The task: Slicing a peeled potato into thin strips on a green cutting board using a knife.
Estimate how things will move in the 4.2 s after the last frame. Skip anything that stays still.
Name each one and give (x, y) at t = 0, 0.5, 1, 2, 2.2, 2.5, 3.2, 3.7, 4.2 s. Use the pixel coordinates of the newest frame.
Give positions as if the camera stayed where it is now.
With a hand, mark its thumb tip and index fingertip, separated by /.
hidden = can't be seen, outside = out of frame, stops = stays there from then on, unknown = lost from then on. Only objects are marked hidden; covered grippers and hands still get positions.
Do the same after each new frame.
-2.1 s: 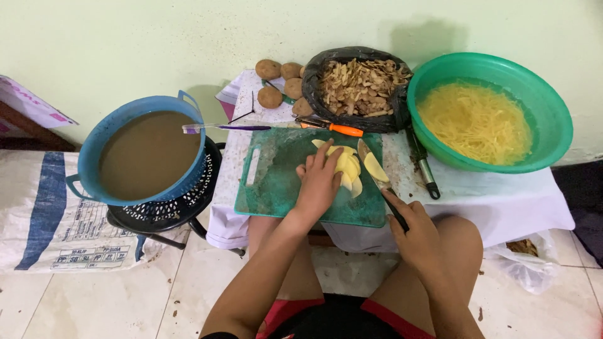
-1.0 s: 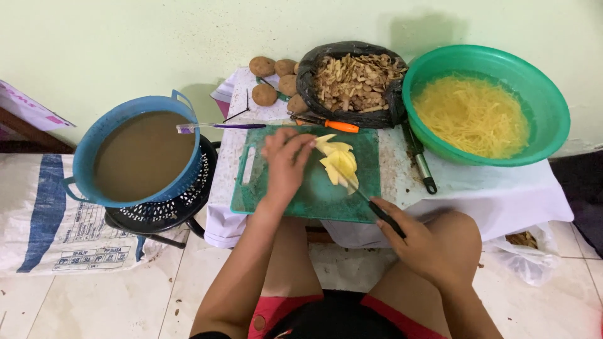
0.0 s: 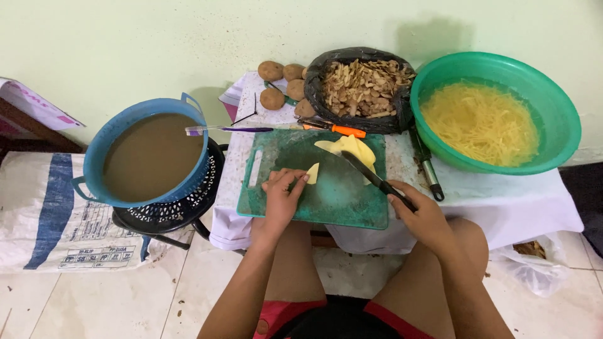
black-handled kitchen knife: (378, 181) (366, 183) (359, 208) (347, 200) (348, 202) (361, 222) (351, 206) (360, 221) (353, 206)
small peeled potato piece: (312, 173) (325, 173) (331, 187) stops
left hand: (307, 175)/(311, 173) (311, 164)/(320, 160) (324, 203)/(323, 187) (331, 196)/(332, 188) stops
right hand: (393, 196)/(388, 183) (379, 195)/(374, 182) (370, 233)/(369, 213) (355, 215)/(349, 196) (354, 218)/(348, 198) (372, 252)/(368, 224) (359, 230)/(355, 206) (371, 251)/(367, 223) (360, 228)/(357, 204)

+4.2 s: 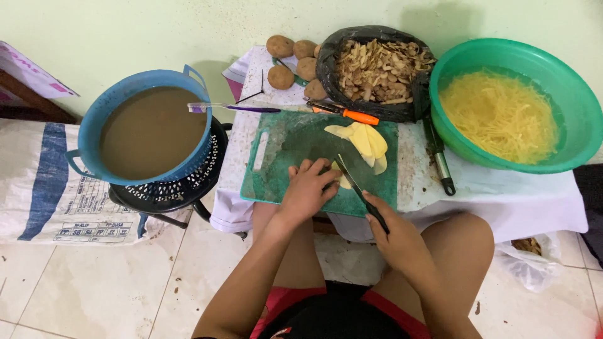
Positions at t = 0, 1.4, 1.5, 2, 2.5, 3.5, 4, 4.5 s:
black-handled kitchen knife: (363, 197) (362, 202) (361, 200) (366, 211) (360, 195) (370, 211) (359, 201) (368, 217)
right hand: (370, 221)/(367, 195) (367, 229)/(365, 203) (366, 228)/(365, 201) (372, 240)/(371, 213) (365, 219)/(364, 193) (378, 240)/(378, 212) (365, 228)/(365, 202) (377, 247)/(373, 218)

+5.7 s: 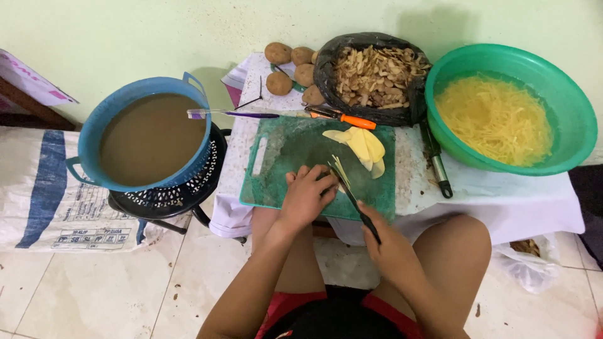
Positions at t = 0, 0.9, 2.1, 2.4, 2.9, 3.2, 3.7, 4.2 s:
black-handled kitchen knife: (357, 205) (357, 204) (353, 203) (355, 207) (360, 202) (357, 210) (364, 221) (358, 210)
right hand: (366, 235)/(363, 205) (364, 229)/(363, 205) (360, 229)/(359, 204) (363, 235)/(361, 207) (365, 229)/(363, 203) (363, 238)/(361, 211) (372, 250)/(370, 221) (364, 237)/(362, 210)

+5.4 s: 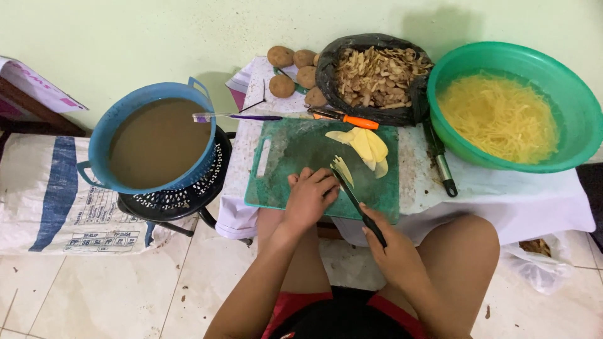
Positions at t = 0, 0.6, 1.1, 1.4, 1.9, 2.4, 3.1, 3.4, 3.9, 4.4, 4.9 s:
black-handled kitchen knife: (360, 208) (360, 214) (360, 209) (352, 203) (363, 218) (358, 210) (371, 217) (370, 218) (370, 220) (397, 231) (391, 204)
left hand: (336, 189)/(337, 185) (336, 190)/(336, 185) (335, 191)/(335, 185) (336, 191)/(336, 186) (333, 189)/(334, 185) (332, 190)/(334, 186) (336, 190)/(338, 185) (340, 196)/(347, 177) (355, 214)/(359, 197) (349, 197)/(351, 179) (346, 191)/(341, 184)
right hand: (366, 234)/(363, 208) (368, 244)/(365, 216) (367, 237)/(363, 210) (359, 233)/(358, 206) (372, 245)/(368, 220) (365, 237)/(362, 210) (378, 248)/(376, 222) (378, 248)/(371, 221) (377, 251)/(371, 222) (408, 266)/(400, 237) (404, 213)/(397, 200)

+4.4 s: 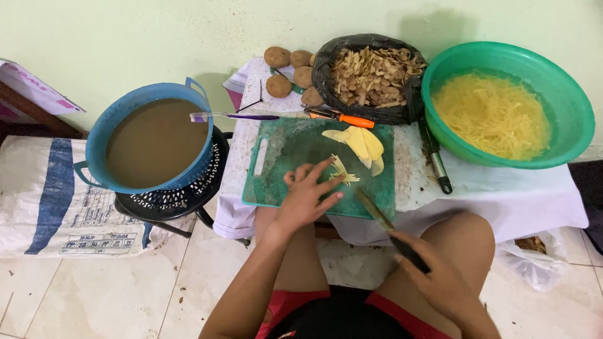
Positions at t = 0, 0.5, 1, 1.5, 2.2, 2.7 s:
black-handled kitchen knife: (390, 229) (384, 202) (377, 207) (374, 205) (384, 209) (381, 210)
left hand: (342, 195)/(344, 178) (339, 190)/(335, 183) (340, 191)/(335, 179) (338, 190)/(333, 178) (334, 191)/(326, 183) (327, 183)/(332, 177)
right hand: (400, 263)/(393, 234) (397, 211)/(390, 199) (391, 215)/(383, 206) (386, 212)/(379, 202) (401, 215)/(389, 204) (395, 214)/(386, 205)

